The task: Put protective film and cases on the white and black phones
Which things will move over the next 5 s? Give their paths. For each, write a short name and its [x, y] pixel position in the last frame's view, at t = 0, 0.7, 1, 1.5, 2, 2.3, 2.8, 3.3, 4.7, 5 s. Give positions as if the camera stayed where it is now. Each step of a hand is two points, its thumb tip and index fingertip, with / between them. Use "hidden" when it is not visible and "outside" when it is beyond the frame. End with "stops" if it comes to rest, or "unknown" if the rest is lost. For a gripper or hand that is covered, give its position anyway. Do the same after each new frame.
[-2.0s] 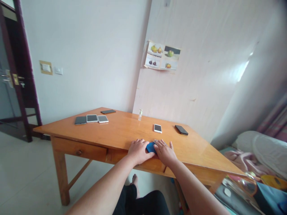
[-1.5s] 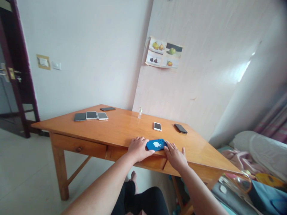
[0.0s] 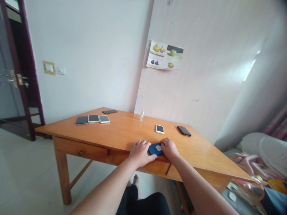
blue phone case: [156, 149] [156, 149] [158, 148] [167, 147] [160, 147] [157, 148] [157, 148] [158, 148] [158, 148] [158, 146]
crumpled gray wipe: hidden hidden hidden hidden hidden hidden [164, 146] [166, 147] [166, 146] [153, 150]
left hand: [156, 156]/[151, 147] [156, 157]/[151, 143] stops
right hand: [163, 143]/[160, 143] [162, 144]/[159, 145] [153, 145]/[151, 145] [153, 146]/[152, 148] [154, 148]/[154, 149] [163, 145]/[164, 148] [164, 146]/[165, 149] [168, 148]/[169, 151] [166, 146]/[167, 151] [155, 152]/[156, 155]

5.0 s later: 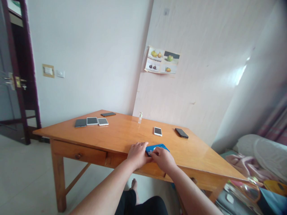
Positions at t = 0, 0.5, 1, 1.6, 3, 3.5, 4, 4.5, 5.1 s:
blue phone case: [157, 148] [157, 148] [154, 151] [152, 151] [155, 151] [155, 151] [153, 150] [150, 141] [147, 137]
crumpled gray wipe: [151, 152] [152, 152] [161, 148] [155, 148] hidden hidden [157, 143] [157, 140] [154, 135]
left hand: [153, 159]/[148, 144] [153, 159]/[149, 144] [155, 160]/[149, 144] [155, 160]/[149, 145] [155, 160]/[148, 143] [155, 159]/[149, 144] [154, 157]/[149, 142] [149, 147]/[145, 136] [146, 142]/[143, 132]
right hand: [154, 154]/[155, 157] [154, 152]/[155, 156] [161, 149]/[161, 152] [156, 150]/[157, 152] [160, 144]/[160, 146] [160, 152]/[160, 155] [158, 144]/[159, 146] [157, 140]/[157, 142] [154, 136]/[154, 138]

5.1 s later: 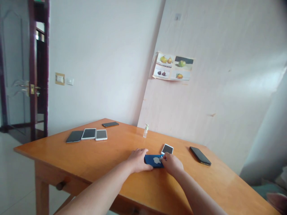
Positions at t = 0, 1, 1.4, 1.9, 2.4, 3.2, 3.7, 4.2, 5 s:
blue phone case: [154, 161] [152, 162] [154, 162] [154, 157] [147, 144] [146, 147] [145, 145] [146, 141] [147, 141]
white phone: [167, 150] [167, 150] [167, 150] [167, 150] [167, 150] [167, 149] [169, 148] [167, 143] [160, 143]
crumpled gray wipe: [163, 158] [155, 152] [161, 154] [166, 156] [161, 161] stops
left hand: [153, 170]/[149, 152] [152, 171]/[149, 153] [152, 170]/[149, 152] [149, 163]/[146, 151] [142, 142]/[139, 147] [140, 140]/[137, 149] [139, 140]/[136, 147] [139, 140]/[138, 144] [145, 143]/[143, 144]
right hand: [163, 159]/[163, 161] [155, 154]/[155, 157] [160, 158]/[161, 160] [165, 160]/[166, 161] [165, 148]/[167, 153] [166, 153]/[169, 152] [172, 147]/[171, 148] [173, 142]/[166, 142] [165, 144]/[162, 142]

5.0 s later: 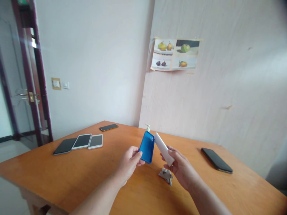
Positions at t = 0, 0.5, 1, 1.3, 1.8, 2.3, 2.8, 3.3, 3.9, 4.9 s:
blue phone case: [147, 148] [150, 154] [149, 151] [147, 151] [142, 150] [141, 151] [146, 155] [145, 155] [147, 155] [157, 163]
white phone: [164, 149] [155, 148] [155, 149] [153, 150] [149, 152] [148, 153] [147, 153] [146, 153] [147, 154] [157, 162]
left hand: [144, 152]/[142, 152] [152, 167]/[152, 152] [156, 170]/[153, 147] [153, 168]/[156, 153] [149, 155]/[152, 153] [147, 155]/[150, 152] [147, 155]/[148, 153] [146, 154]/[146, 155] [149, 155]/[149, 155] [158, 165]/[160, 157]
right hand: [170, 151]/[166, 147] [156, 155]/[160, 149] [154, 159]/[157, 150] [153, 160]/[155, 150] [150, 165]/[151, 151] [146, 168]/[149, 152] [162, 153]/[156, 155] [156, 159]/[154, 167] [156, 159]/[155, 166] [164, 151]/[161, 159]

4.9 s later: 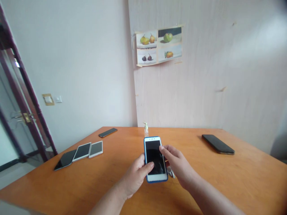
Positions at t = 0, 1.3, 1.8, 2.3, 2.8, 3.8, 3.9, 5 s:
blue phone case: [155, 160] [159, 165] [158, 162] [161, 158] [161, 161] [174, 145] [174, 145] [175, 144]
white phone: [155, 159] [159, 164] [158, 160] [161, 157] [161, 160] [174, 145] [174, 145] [174, 143]
left hand: [155, 162]/[158, 154] [159, 168]/[162, 157] [152, 148]/[153, 146] [157, 138]/[160, 137] [155, 141]/[156, 137] [167, 153]/[167, 156] stops
right hand: [161, 147]/[160, 154] [163, 147]/[159, 152] [161, 151]/[155, 152] [163, 147]/[157, 147] [162, 149]/[157, 150] [178, 138]/[175, 142] [178, 138]/[175, 142] [178, 137]/[175, 140]

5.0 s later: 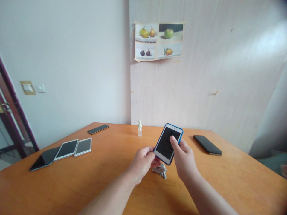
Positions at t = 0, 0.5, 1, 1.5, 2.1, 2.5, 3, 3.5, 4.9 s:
blue phone case: [169, 145] [167, 146] [167, 146] [166, 145] [164, 148] [165, 148] [161, 145] [164, 141] [207, 138]
white phone: [168, 143] [167, 145] [167, 145] [166, 144] [164, 147] [165, 147] [162, 144] [167, 140] [207, 137]
left hand: [158, 154]/[160, 155] [162, 155]/[161, 156] [163, 156]/[162, 157] [164, 158]/[161, 156] [163, 152]/[162, 155] [164, 153]/[163, 159] [160, 151]/[159, 152] [164, 157]/[164, 150] [156, 153]/[156, 156]
right hand: [173, 138]/[169, 141] [172, 138]/[169, 142] [172, 138]/[169, 142] [171, 139]/[168, 142] [170, 139]/[165, 144] [171, 139]/[167, 145] [163, 143]/[164, 141] unknown

